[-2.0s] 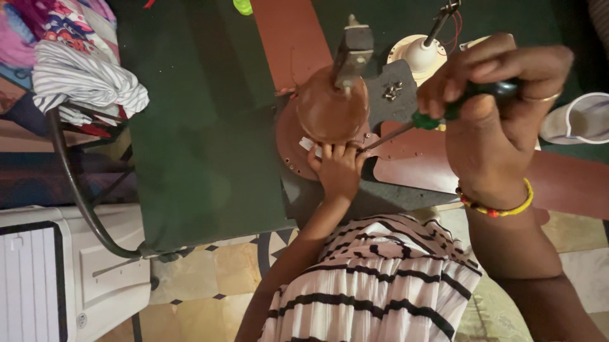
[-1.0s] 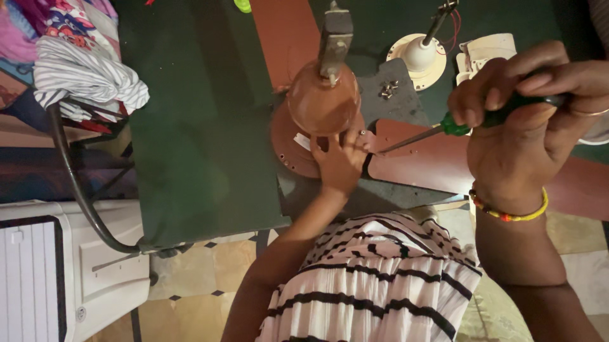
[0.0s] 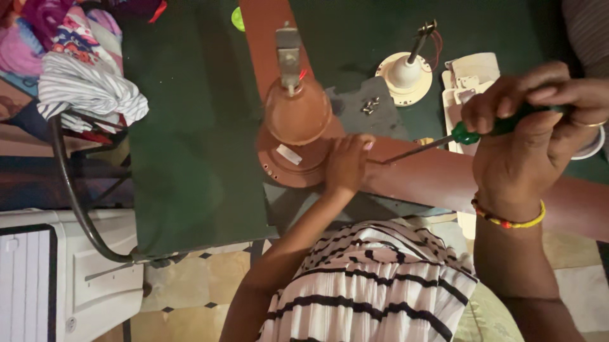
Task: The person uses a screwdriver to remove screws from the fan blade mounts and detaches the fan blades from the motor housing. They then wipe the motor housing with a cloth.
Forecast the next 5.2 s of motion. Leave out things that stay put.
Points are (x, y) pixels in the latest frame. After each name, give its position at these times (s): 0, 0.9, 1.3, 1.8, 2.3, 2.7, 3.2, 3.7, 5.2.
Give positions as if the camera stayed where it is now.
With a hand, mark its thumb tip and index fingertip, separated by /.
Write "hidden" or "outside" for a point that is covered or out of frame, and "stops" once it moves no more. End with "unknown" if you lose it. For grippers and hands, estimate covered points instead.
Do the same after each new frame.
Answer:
green-handled screwdriver: (468, 133) (506, 137) (494, 135) (480, 134) (451, 126) (417, 118) (399, 125) (383, 134) (392, 133)
left hand: (368, 148)/(370, 140) (376, 115)/(378, 107) (368, 108)/(372, 105) (370, 110)/(373, 108) (338, 151)/(341, 139) (339, 166)/(338, 151) (342, 166)/(343, 151) (344, 166)/(344, 155) (347, 173)/(351, 159)
right hand: (550, 120)/(530, 109) (592, 132)/(579, 124) (578, 130)/(569, 120) (561, 127)/(550, 118) (576, 94)/(521, 112) (559, 73)/(488, 92) (502, 73)/(471, 85) (469, 103)/(443, 92) (449, 103)/(448, 93)

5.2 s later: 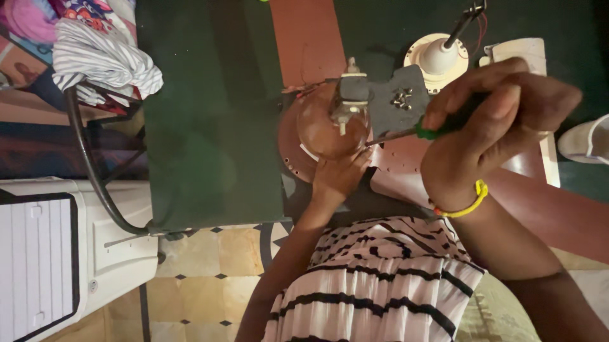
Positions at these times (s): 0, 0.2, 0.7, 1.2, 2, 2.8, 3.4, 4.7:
green-handled screwdriver: (430, 128) (421, 132) (424, 136) (422, 143) (435, 146) (427, 149) (411, 153) (421, 103)
left hand: (366, 163)/(371, 148) (362, 161)/(366, 146) (365, 160)/(368, 146) (366, 158)/(369, 144) (363, 166)/(367, 157) (359, 162)/(368, 151) (362, 162)/(363, 154) (368, 140)/(382, 136)
right hand: (506, 97)/(503, 85) (500, 114)/(490, 101) (492, 125)/(486, 113) (470, 142)/(478, 126) (477, 147)/(463, 123) (493, 167)/(496, 152) (488, 162)/(437, 163) (517, 51)/(485, 52)

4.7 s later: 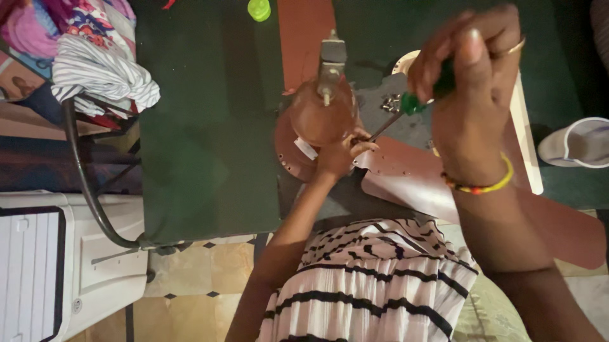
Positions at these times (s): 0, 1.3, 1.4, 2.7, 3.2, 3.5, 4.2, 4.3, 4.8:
green-handled screwdriver: (413, 103) (433, 115) (433, 110) (427, 106) (432, 106) (432, 120) (471, 127) (469, 127) (457, 141)
left hand: (361, 150)/(374, 146) (368, 157)/(372, 152) (370, 158)/(371, 154) (369, 151)/(368, 144) (366, 150)/(364, 144) (363, 146)/(367, 141) (352, 152)/(358, 141) (352, 152)/(359, 139) (368, 129)/(362, 127)
right hand: (493, 56)/(467, 59) (495, 98)/(468, 89) (492, 92)/(463, 87) (511, 48)/(468, 74) (568, 51)/(476, 82) (569, 62)/(472, 87) outside/(540, 114) outside/(540, 110) (568, 147)/(509, 133)

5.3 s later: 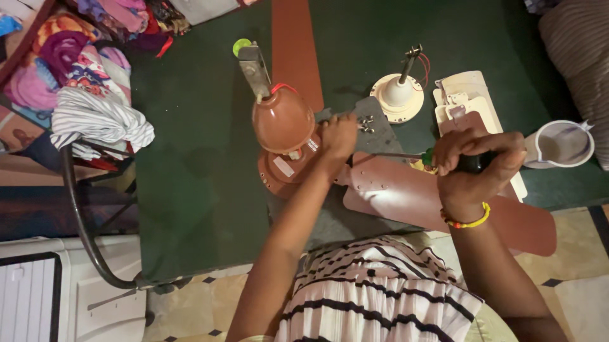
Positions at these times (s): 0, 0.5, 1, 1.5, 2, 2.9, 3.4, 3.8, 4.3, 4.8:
green-handled screwdriver: (431, 158) (371, 128) (456, 101) (473, 134) (415, 165) (363, 157) (382, 131) (389, 124) (407, 112) (468, 138)
brown fan motor housing with downrod: (287, 135) (287, 135) (287, 135) (287, 135) (287, 135) (287, 135) (279, 154) (287, 164) (291, 178) (305, 174)
brown fan blade: (436, 203) (436, 203) (445, 212) (482, 190) (471, 177) (484, 194) stops
brown fan blade: (295, 46) (295, 46) (295, 46) (295, 46) (295, 46) (295, 46) (295, 46) (288, 53) (374, 59) (462, 118)
left hand: (358, 123)/(353, 120) (374, 144)/(372, 141) (407, 137)/(406, 130) (445, 134)/(447, 127) (443, 150)/(448, 151) (395, 150)/(394, 148) (305, 157)/(282, 160) (299, 157)/(271, 156) (300, 164)/(279, 150) (299, 156)/(285, 140)
right hand: (526, 158)/(475, 149) (376, 184)/(399, 135) (391, 236)/(383, 183) (443, 189)/(472, 161) (441, 177)/(464, 148) (399, 163)/(398, 141) (403, 152)/(404, 150) (410, 148)/(410, 147) (415, 137)/(415, 137) (437, 152)/(431, 160)

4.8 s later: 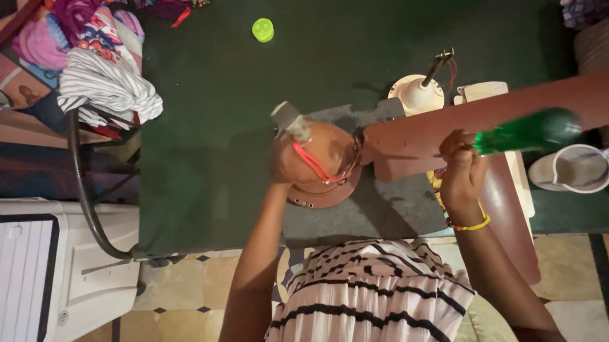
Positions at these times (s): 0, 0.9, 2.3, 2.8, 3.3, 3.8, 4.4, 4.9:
green-handled screwdriver: (500, 139) (458, 162) (470, 160) (496, 168) (512, 174) (507, 178) (486, 187) (502, 200)
brown fan motor housing with downrod: (316, 158) (319, 154) (317, 156) (326, 152) (334, 156) (344, 156) (358, 154) (358, 154)
brown fan blade: (490, 122) (477, 130) (475, 131) (492, 134) (534, 203) (464, 239) (476, 242) (476, 242)
left hand: (311, 140)/(300, 122) (363, 191)/(347, 174) (313, 207)/(308, 199) (399, 174)/(385, 132) (388, 200)/(394, 164) (357, 202)/(370, 195) (385, 204)/(376, 182) (390, 196)/(386, 173)
right hand: (463, 149)/(453, 158) (414, 153)/(412, 157) (435, 149)/(432, 153) (474, 164)/(482, 162) (490, 170)/(500, 170) (556, 172)/(531, 160) (555, 165)/(520, 193) (542, 176)/(512, 189)

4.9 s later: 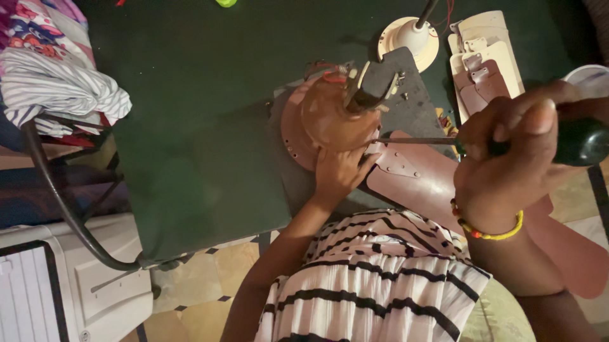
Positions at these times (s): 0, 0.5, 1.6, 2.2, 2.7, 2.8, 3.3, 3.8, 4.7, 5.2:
green-handled screwdriver: (500, 144) (493, 169) (482, 96) (477, 101) (457, 110) (462, 106) (470, 105) (473, 106) (461, 103) (468, 99)
left hand: (378, 156)/(370, 132) (375, 151)/(370, 136) (373, 143)/(375, 126) (374, 140)/(377, 125) (371, 148)/(390, 137) (373, 146)/(391, 136) (370, 145)/(384, 140) (383, 146)/(382, 136) (372, 148)/(380, 139) (377, 140)/(387, 131)
right hand: (546, 109)/(510, 130) (497, 123)/(499, 144) (456, 104)/(477, 79) (546, 54)/(475, 81) (572, 47)/(504, 70) (591, 38)/(518, 62) (580, 25)/(501, 71) (562, 46)/(484, 80) (557, 81)/(481, 100) (563, 38)/(484, 65)

